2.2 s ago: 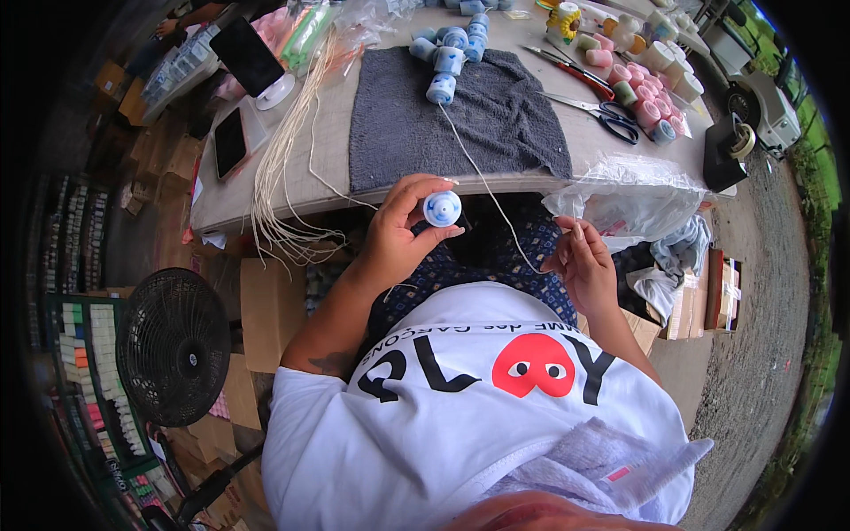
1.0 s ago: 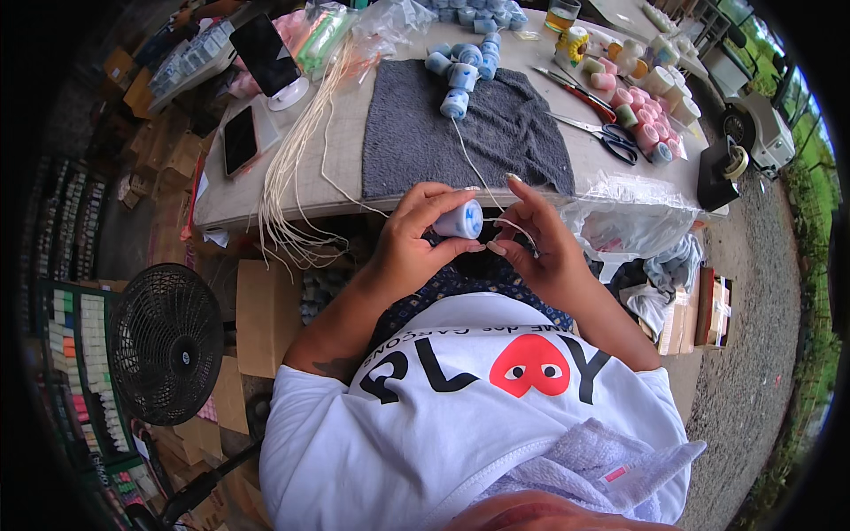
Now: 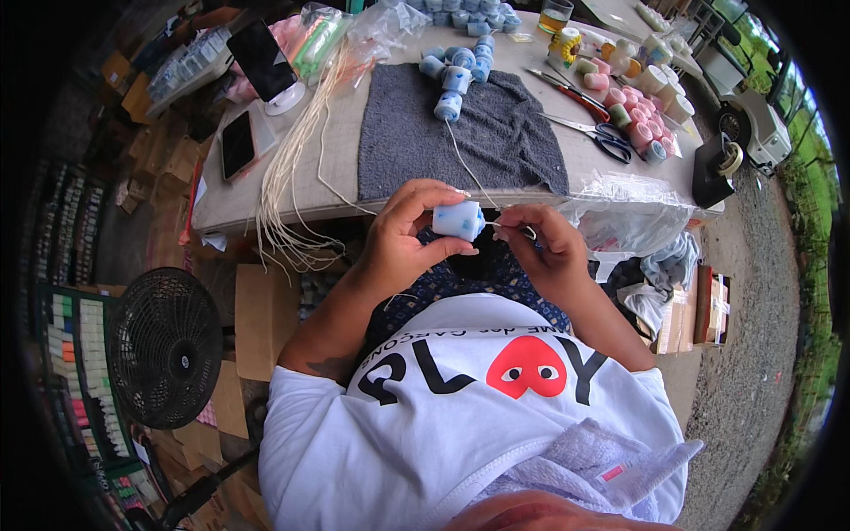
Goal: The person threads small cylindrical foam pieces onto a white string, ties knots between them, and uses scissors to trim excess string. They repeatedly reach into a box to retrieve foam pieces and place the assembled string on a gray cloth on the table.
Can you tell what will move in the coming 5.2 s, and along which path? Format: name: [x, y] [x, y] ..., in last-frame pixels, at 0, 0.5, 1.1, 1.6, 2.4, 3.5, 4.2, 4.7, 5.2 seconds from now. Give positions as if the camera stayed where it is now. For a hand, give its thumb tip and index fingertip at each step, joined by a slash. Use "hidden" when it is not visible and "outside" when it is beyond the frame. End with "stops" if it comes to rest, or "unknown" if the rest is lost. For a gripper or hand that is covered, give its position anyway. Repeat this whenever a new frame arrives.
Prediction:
blue-white cylindrical piece: [458, 220] [492, 226] [425, 125] [429, 146] stops
white string: [477, 182] [468, 164] [518, 185] [494, 194] [484, 177] [472, 182] [482, 177] [485, 169] [488, 170]
left hand: [467, 251]/[461, 195] [497, 253]/[495, 196] [433, 147]/[423, 107] [446, 175]/[442, 125] [513, 241]/[509, 233] [523, 241]/[529, 233] [511, 222]/[506, 220] [505, 216]/[505, 209] [506, 214]/[506, 207]
right hand: [509, 235]/[504, 217] [496, 243]/[507, 199] [588, 265]/[590, 253] [551, 235]/[554, 230] [520, 249]/[517, 234] [543, 233]/[542, 223] [520, 237]/[524, 225] [521, 224]/[526, 213] [518, 223]/[518, 216]

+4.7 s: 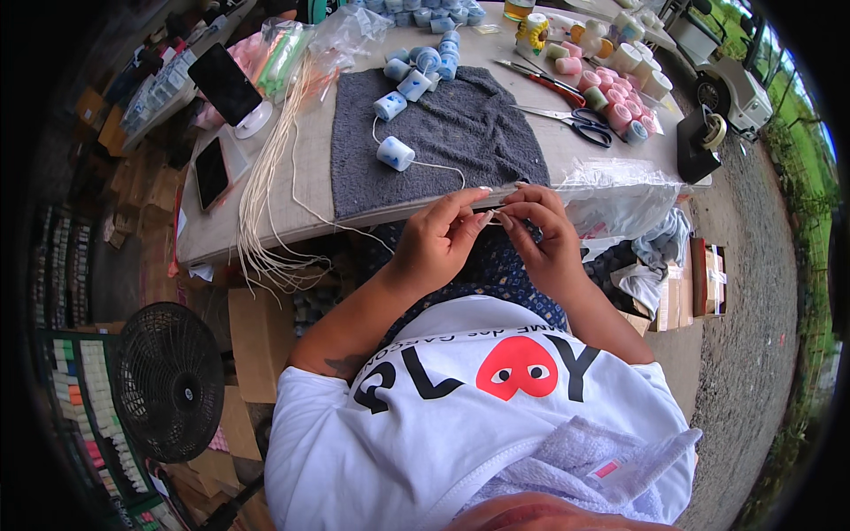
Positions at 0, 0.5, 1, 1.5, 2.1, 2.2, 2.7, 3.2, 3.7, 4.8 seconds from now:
left hand: [485, 219]/[484, 211] [486, 216]/[485, 210] [482, 206]/[479, 204] [476, 203]/[478, 203] [479, 206]/[484, 209] [481, 208]/[483, 211] [482, 209]/[476, 212] [478, 207]/[470, 207] [483, 211]/[474, 212] [482, 228]/[470, 231]
right hand: [503, 225]/[506, 212] [499, 224]/[498, 217] [494, 224]/[486, 227] [491, 220]/[482, 223] [491, 227]/[490, 214] [490, 230]/[490, 216] [490, 231]/[491, 218] [493, 227]/[482, 224] [490, 227]/[491, 224] [496, 251]/[495, 241]

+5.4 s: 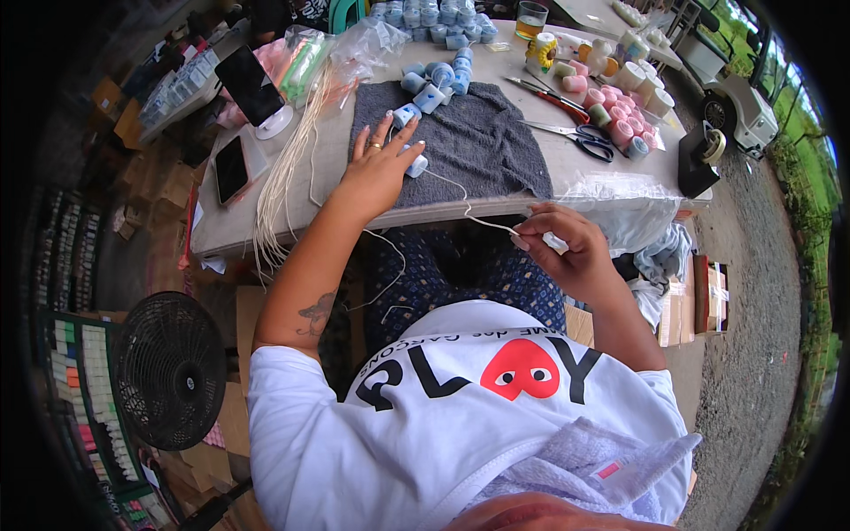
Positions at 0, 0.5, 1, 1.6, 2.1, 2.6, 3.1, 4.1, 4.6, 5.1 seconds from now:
blue-white cylindrical piece: [414, 165] [452, 169] [431, 160] [462, 191] [468, 194] [471, 191] [459, 180] [363, 160] [335, 97] [363, 91]
white string: [469, 212] [454, 227] [472, 194] [488, 162] [478, 161] [483, 163] [488, 158] [450, 167] [489, 187] [489, 187]
dark-handled scissors: [579, 135] [579, 135] [579, 135] [577, 151] [644, 172] [607, 166] [598, 152] [560, 198] [574, 146] [579, 146]
left hand: [397, 171]/[418, 144] [451, 193]/[450, 144] [442, 185]/[430, 132] [480, 197]/[469, 184] [485, 200]/[473, 179] [485, 195]/[474, 174] [475, 174]/[465, 162] [341, 137]/[363, 118] [369, 99]/[344, 96] [455, 180]/[471, 162]
right hand: [523, 243]/[522, 232] [441, 173]/[430, 150] [471, 161]/[463, 139] [594, 162]/[596, 157] [580, 202]/[585, 167] [551, 214]/[562, 177] [535, 219]/[541, 172] [545, 223]/[551, 204] [586, 168]/[595, 152] [519, 192]/[498, 166]

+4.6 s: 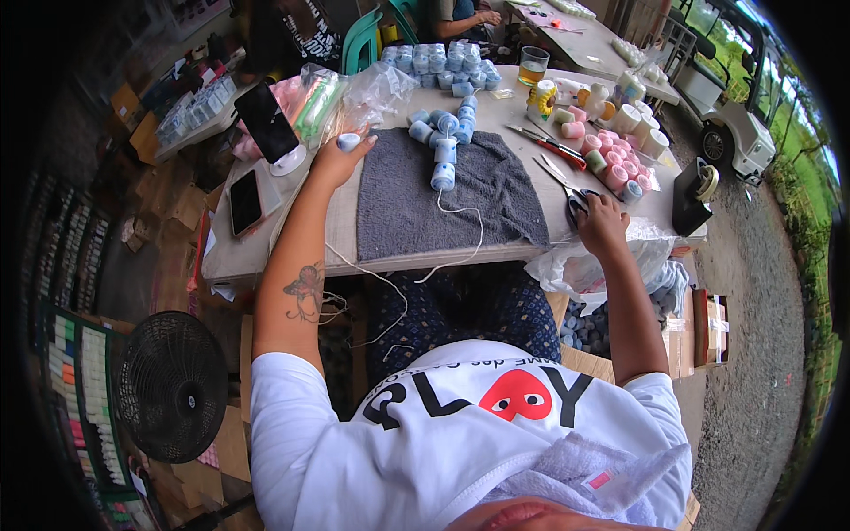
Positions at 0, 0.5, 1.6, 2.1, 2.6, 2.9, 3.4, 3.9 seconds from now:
blue-white cylindrical piece: [348, 142] [374, 137] stops
blue-white cylindrical piece: hidden hidden [486, 70] outside [491, 46] [505, 92] [412, 182] [444, 210]
strand of blue cylindrical pieces: [448, 133] [448, 133] [443, 127] [457, 98] [457, 172] [468, 182] [456, 171] [435, 150]
white string: [478, 236] [478, 236] [347, 148] [552, 16] [505, 109] [474, 126] [419, 159] hidden
left hand: [379, 146]/[356, 141] [458, 228]/[473, 211] [392, 158]/[397, 159] outside [456, 52]/[457, 52] [487, 87]/[484, 79] [398, 161]/[427, 169] [455, 170]/[475, 193]
right hand: [583, 215]/[591, 198] [517, 241]/[498, 216] [485, 65]/[482, 59] outside [525, 40]/[504, 33] [531, 86]/[518, 86] [474, 145]/[472, 120] [491, 210]/[504, 154]

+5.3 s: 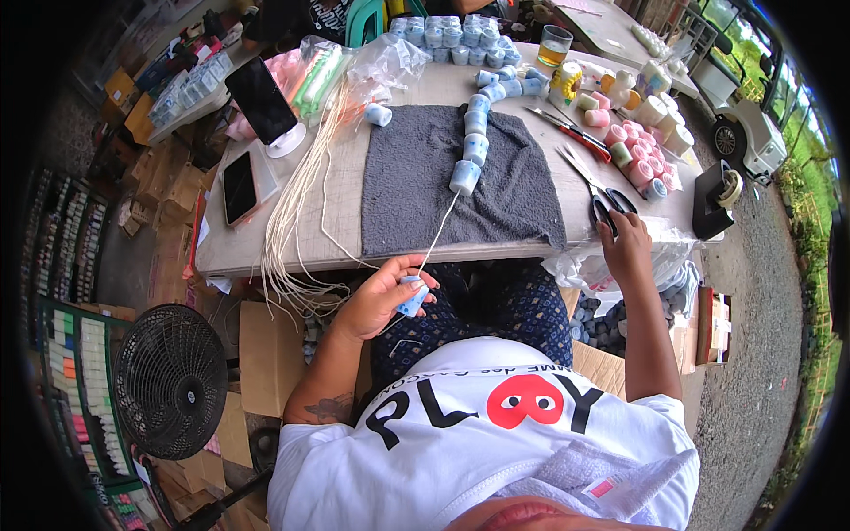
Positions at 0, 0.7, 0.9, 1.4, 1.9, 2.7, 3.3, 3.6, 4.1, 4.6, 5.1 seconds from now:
blue-white cylindrical piece: [379, 115] [379, 115] [379, 115] [379, 115] [379, 115] [379, 115] [379, 115] [379, 115] [379, 115] [379, 115] [320, 133]
blue-white cylindrical piece: [412, 296] [419, 284] [427, 287] [440, 290] [448, 303] [440, 309] [326, 154] [327, 165] stops
white string: [440, 231] [441, 219] [449, 225] [456, 225] [460, 230] [453, 232] [462, 230] [462, 230] [472, 171] [469, 184] [466, 179]
dark-handled scissors: [596, 192] [602, 206] [606, 209] [607, 209] [524, 317] [504, 303] [615, 201] [626, 207] stops
left hand: [417, 282]/[431, 263] [423, 271]/[443, 249] [429, 275]/[449, 254] [444, 278]/[464, 259] [451, 291]/[468, 282] [446, 299]/[460, 291] [343, 147]/[322, 129] [418, 183]/[410, 158] [355, 137]/[329, 109] [351, 136]/[354, 113] [328, 148]/[317, 126]
right hand: [601, 229]/[610, 210] [611, 228]/[616, 195] [614, 237]/[616, 201] [624, 243]/[623, 203] [521, 338]/[508, 314] [495, 326]/[496, 307] [619, 201]/[627, 170] [485, 195]/[455, 177] [486, 219]/[469, 189] [490, 219]/[484, 185] [488, 215]/[491, 173]

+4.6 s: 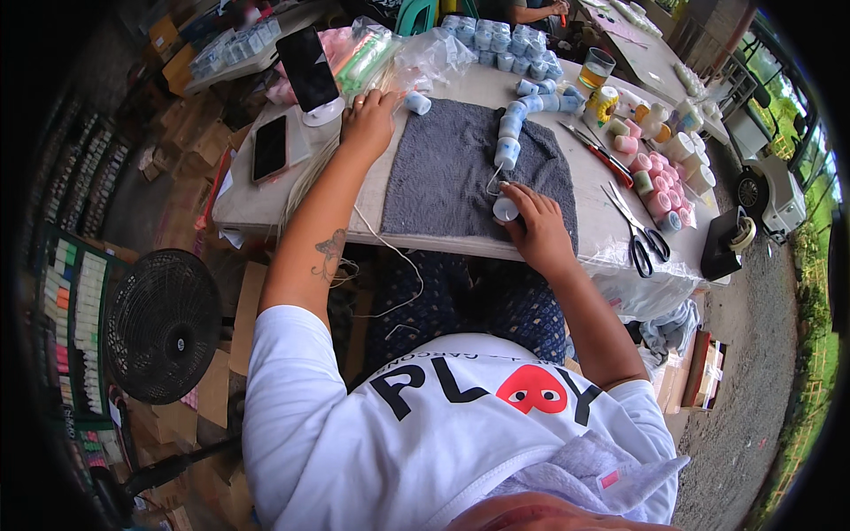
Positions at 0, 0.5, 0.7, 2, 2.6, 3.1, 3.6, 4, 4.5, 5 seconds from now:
blue-white cylindrical piece: [417, 104] [357, 109] [286, 279] hidden hidden hidden hidden hidden hidden hidden
blue-white cylindrical piece: [361, 138] [362, 136] [283, 302] hidden hidden hidden hidden hidden hidden hidden
strand of blue cylindrical pieces: [514, 121] [509, 123] [509, 122] [539, 131] [453, 129] [442, 120] [443, 129] [448, 131] stops
white string: [491, 183] [489, 178] [489, 181] [540, 206] [530, 201] [555, 191] [537, 223] [527, 226] [523, 219] [518, 218]
left hand: [385, 119]/[391, 97] [362, 125]/[354, 103] [276, 279]/[288, 256] [545, 96]/[516, 66] [466, 100]/[434, 77] [532, 197]/[540, 178] [532, 234]/[538, 222] [525, 250]/[520, 246] [546, 255]/[557, 245] [540, 260]/[543, 252]
right hand: [506, 219]/[506, 186] [504, 216]/[515, 176] [508, 221]/[501, 192] [578, 263]/[567, 276] [585, 192]/[569, 192] [583, 185]/[567, 176] [549, 247]/[561, 228] [532, 266]/[531, 254] [559, 266]/[559, 257] [560, 260]/[559, 252]

